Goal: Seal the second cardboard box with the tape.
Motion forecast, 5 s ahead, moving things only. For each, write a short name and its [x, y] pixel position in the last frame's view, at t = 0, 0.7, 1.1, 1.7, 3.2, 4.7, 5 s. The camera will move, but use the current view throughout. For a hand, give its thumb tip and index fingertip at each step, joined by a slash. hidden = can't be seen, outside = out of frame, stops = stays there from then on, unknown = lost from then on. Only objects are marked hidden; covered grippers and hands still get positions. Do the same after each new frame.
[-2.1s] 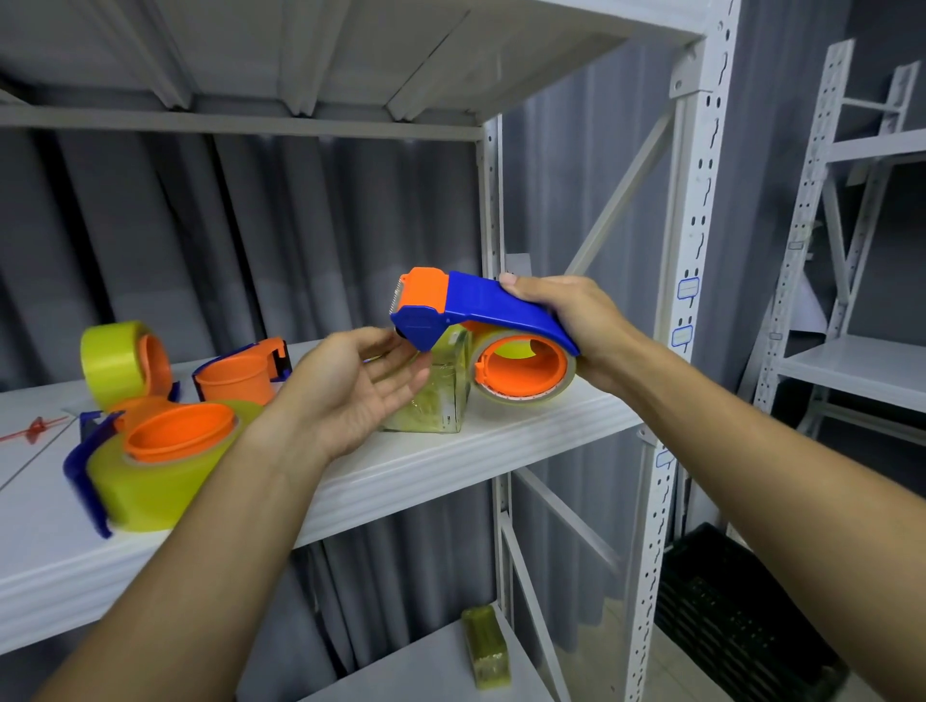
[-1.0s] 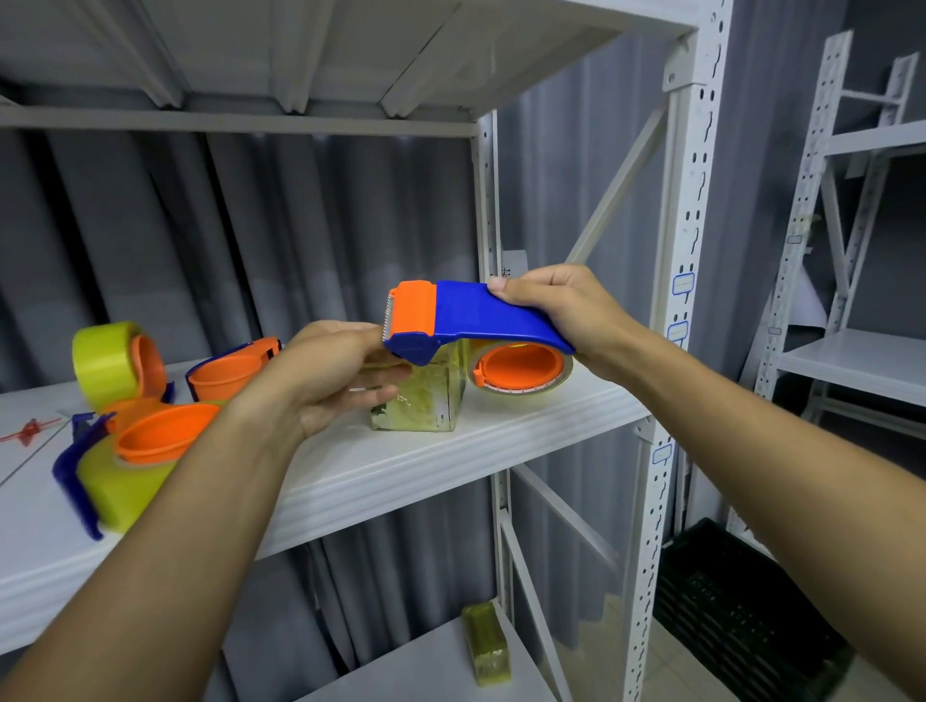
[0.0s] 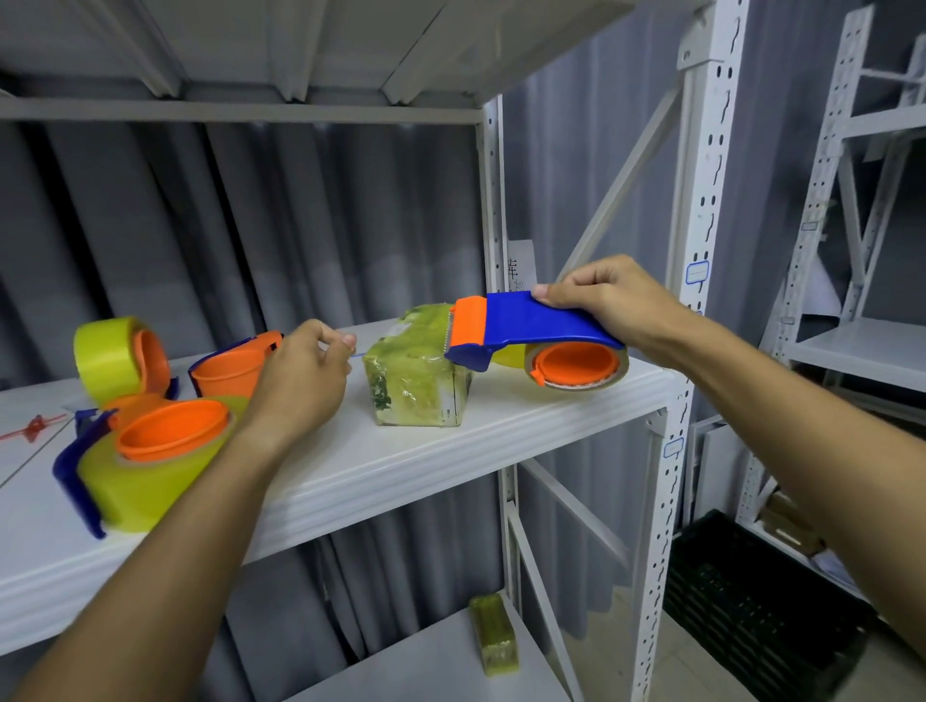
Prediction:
blue and orange tape dispenser: [535, 333] [537, 339] [535, 338] [536, 341] [563, 325] [521, 328] [525, 328]
green printed box wrapped in yellow tape: [417, 368] [417, 368] [417, 368] [417, 368] [468, 348] [460, 350] [471, 346]
left hand: [348, 329]/[347, 350] [362, 351]/[345, 349] [400, 347]/[407, 339] [371, 357]/[404, 340] [448, 338]/[456, 328] [448, 338]/[459, 344] [474, 331]/[463, 340]
right hand: [529, 282]/[548, 318] [527, 293]/[538, 323] [525, 292]/[539, 322] [529, 294]/[540, 322] [542, 290]/[589, 312] [531, 316]/[534, 308] [519, 302]/[558, 292]

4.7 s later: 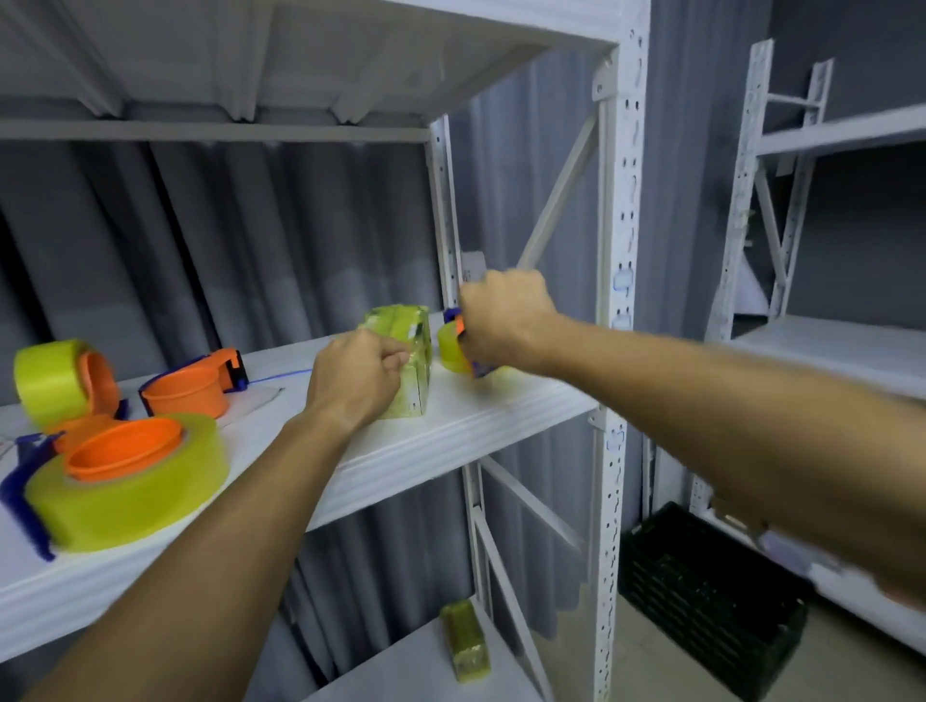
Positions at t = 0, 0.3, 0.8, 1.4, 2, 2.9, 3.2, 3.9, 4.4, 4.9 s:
blue and orange tape dispenser: [466, 336] [470, 335] [460, 326] [470, 321] [480, 327] [475, 315] [456, 308] [449, 312] [451, 315] [483, 317]
green printed box wrapped in yellow tape: [404, 358] [413, 354] [419, 350] [378, 370] [385, 366] [410, 362] stops
left hand: [399, 348]/[410, 353] [423, 340]/[414, 349] [423, 348]/[410, 350] [358, 375]/[341, 366] [427, 371]/[381, 370] [359, 328]/[381, 309] [370, 320]/[403, 318] [387, 323]/[402, 328] [364, 318]/[376, 331] [361, 317]/[363, 343]
right hand: [475, 324]/[477, 317] [464, 312]/[497, 302] [449, 298]/[484, 288] [462, 291]/[501, 292] [471, 299]/[517, 304] [466, 276]/[509, 307] [451, 268]/[491, 303] [442, 272]/[478, 303] [447, 275]/[481, 306] [475, 277]/[513, 307]

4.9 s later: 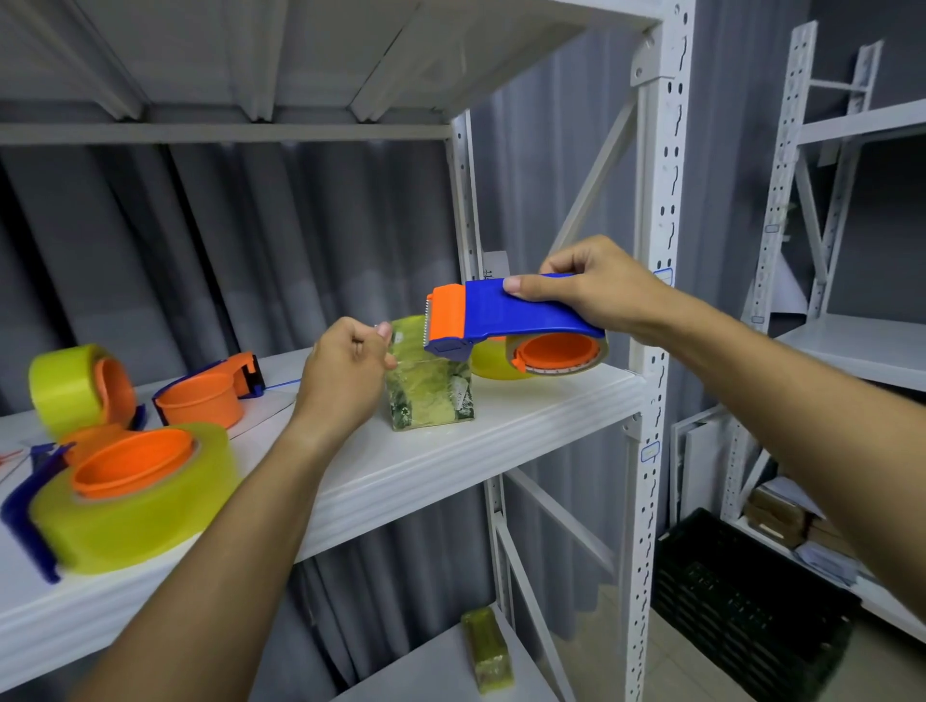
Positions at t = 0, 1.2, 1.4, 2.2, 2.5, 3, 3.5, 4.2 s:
blue and orange tape dispenser: [511, 321] [540, 334] [540, 333] [539, 334] [553, 331] [560, 337] [549, 345] [565, 330]
green printed box wrapped in yellow tape: [430, 378] [430, 378] [430, 378] [448, 359] [450, 358] [454, 360] [472, 348] [479, 343]
left hand: [379, 322]/[381, 349] [397, 350]/[343, 357] [404, 353]/[417, 348] [410, 361]/[410, 351] [403, 361]/[408, 351] [403, 359]/[409, 350] [459, 355]/[460, 338] [466, 351]/[469, 334]
right hand: [502, 278]/[543, 311] [522, 292]/[556, 319] [520, 292]/[554, 317] [525, 294]/[553, 318] [541, 295]/[571, 324] [546, 301]/[575, 330] [535, 312]/[570, 336] [551, 295]/[589, 318]

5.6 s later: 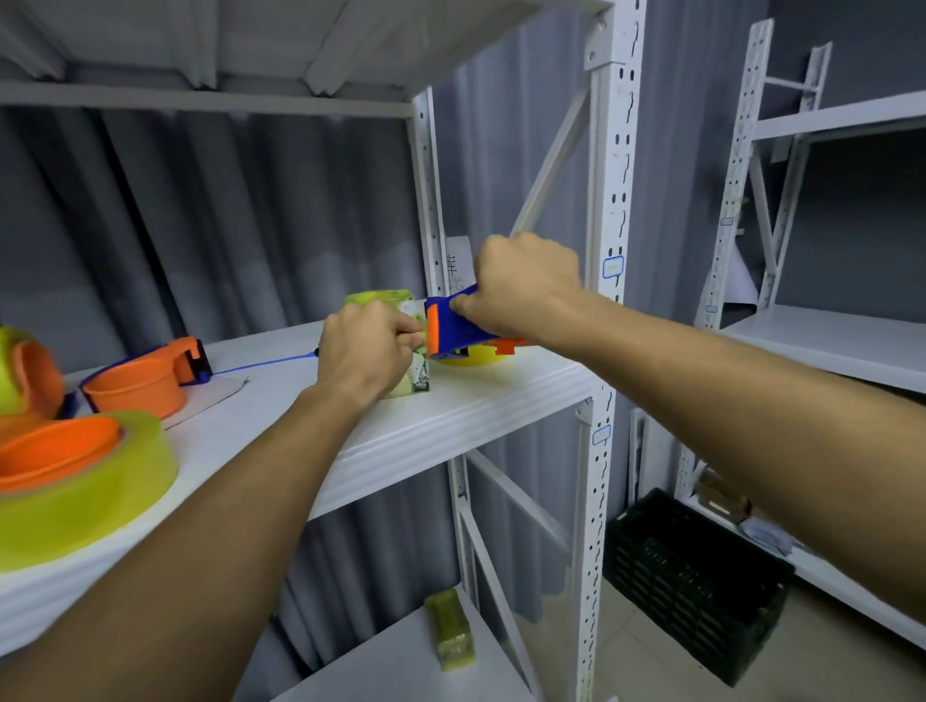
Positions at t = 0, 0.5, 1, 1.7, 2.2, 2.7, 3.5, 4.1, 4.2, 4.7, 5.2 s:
blue and orange tape dispenser: [460, 326] [438, 328] [471, 319] [447, 314] [437, 314] [419, 341] [571, 402] [758, 651] [724, 689] outside outside
green printed box wrapped in yellow tape: [394, 333] [401, 333] [400, 327] [379, 332] [358, 342] [336, 361] [433, 393] [611, 616] [592, 646] outside outside
left hand: [410, 326]/[417, 327] [412, 330]/[418, 323] [433, 326]/[417, 336] [400, 336]/[342, 315] [385, 346]/[300, 334] [338, 359]/[247, 331] [508, 402]/[358, 359] [712, 659]/[575, 620] [669, 683]/[550, 658] outside outside
right hand: [463, 292]/[499, 281] [449, 303]/[470, 298] [463, 295]/[501, 292] [438, 287]/[486, 295] [431, 286]/[477, 294] [418, 311]/[465, 329] [574, 355]/[653, 391] [738, 607]/[815, 628] [705, 648]/[760, 659] outside outside

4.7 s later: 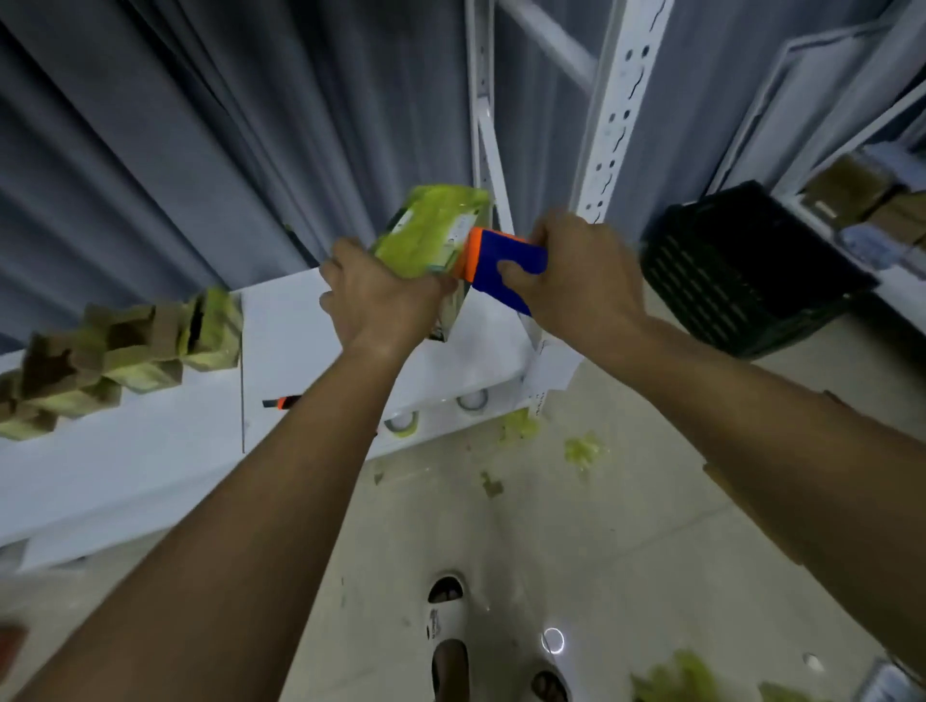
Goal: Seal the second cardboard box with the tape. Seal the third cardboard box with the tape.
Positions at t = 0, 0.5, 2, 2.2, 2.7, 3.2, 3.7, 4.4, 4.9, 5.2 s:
blue and orange tape dispenser: [502, 266] [428, 297] [420, 246] [413, 247] [372, 259] [369, 244] [397, 237] [430, 230] stops
green printed box wrapped in yellow tape: [433, 243] [385, 281] [397, 252] [397, 253] [380, 261] [380, 261] [380, 261] [380, 261] [388, 260] [397, 260]
brown box sealed with yellow tape: [451, 250] [451, 250] [451, 250] [451, 250] [451, 250] [451, 250] [430, 303] [429, 255] [411, 235] [411, 235]
left hand: [453, 267]/[359, 238] [410, 306]/[356, 297] [415, 278]/[387, 269] [401, 274]/[385, 267] [336, 298]/[331, 290] [352, 294]/[345, 283] [406, 272]/[396, 276] [428, 278]/[423, 275] [408, 279]/[397, 260] [415, 270]/[408, 261]
right hand: [511, 258]/[540, 253] [430, 290]/[447, 291] [419, 244]/[429, 242] [413, 246]/[423, 246] [372, 254]/[384, 253] [371, 239]/[384, 239] [397, 232]/[409, 234] [432, 223]/[443, 225] [431, 228]/[444, 229] [427, 231]/[440, 231]

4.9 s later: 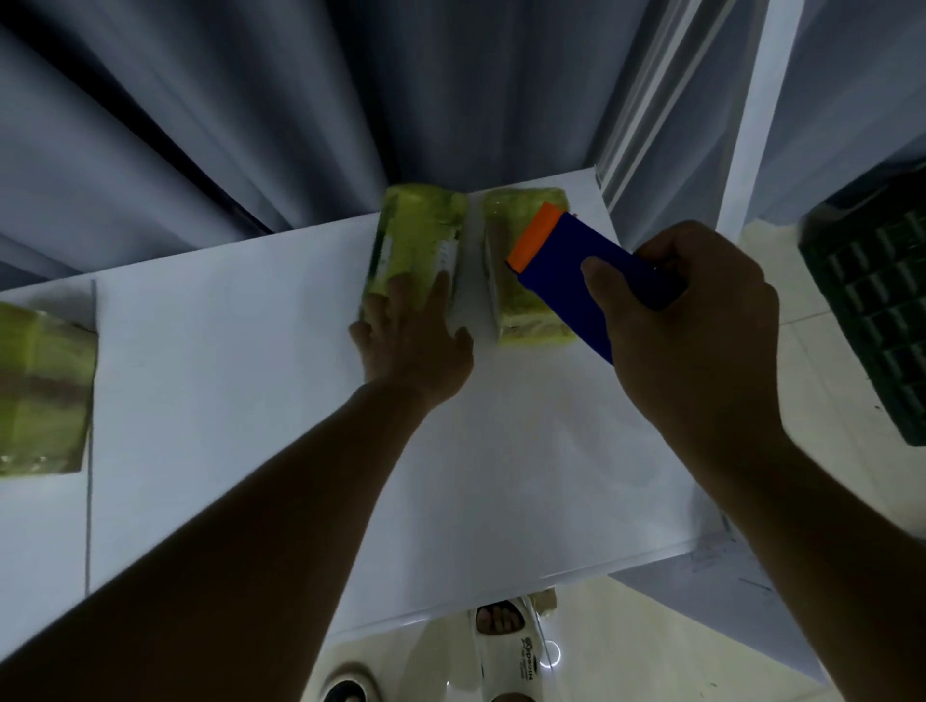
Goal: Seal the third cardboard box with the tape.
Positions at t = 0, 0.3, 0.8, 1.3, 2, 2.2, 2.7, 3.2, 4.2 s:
blue and orange tape dispenser: [574, 276] [565, 282] [358, 324] outside outside outside outside outside hidden
green printed box wrapped in yellow tape: [414, 255] [435, 254] [466, 258] stops
left hand: [462, 325]/[437, 268] [487, 313]/[467, 279] [334, 348]/[339, 319] outside outside outside outside outside outside
right hand: [587, 259]/[631, 269] [575, 269]/[622, 278] [353, 304]/[403, 311] outside outside outside outside outside unknown

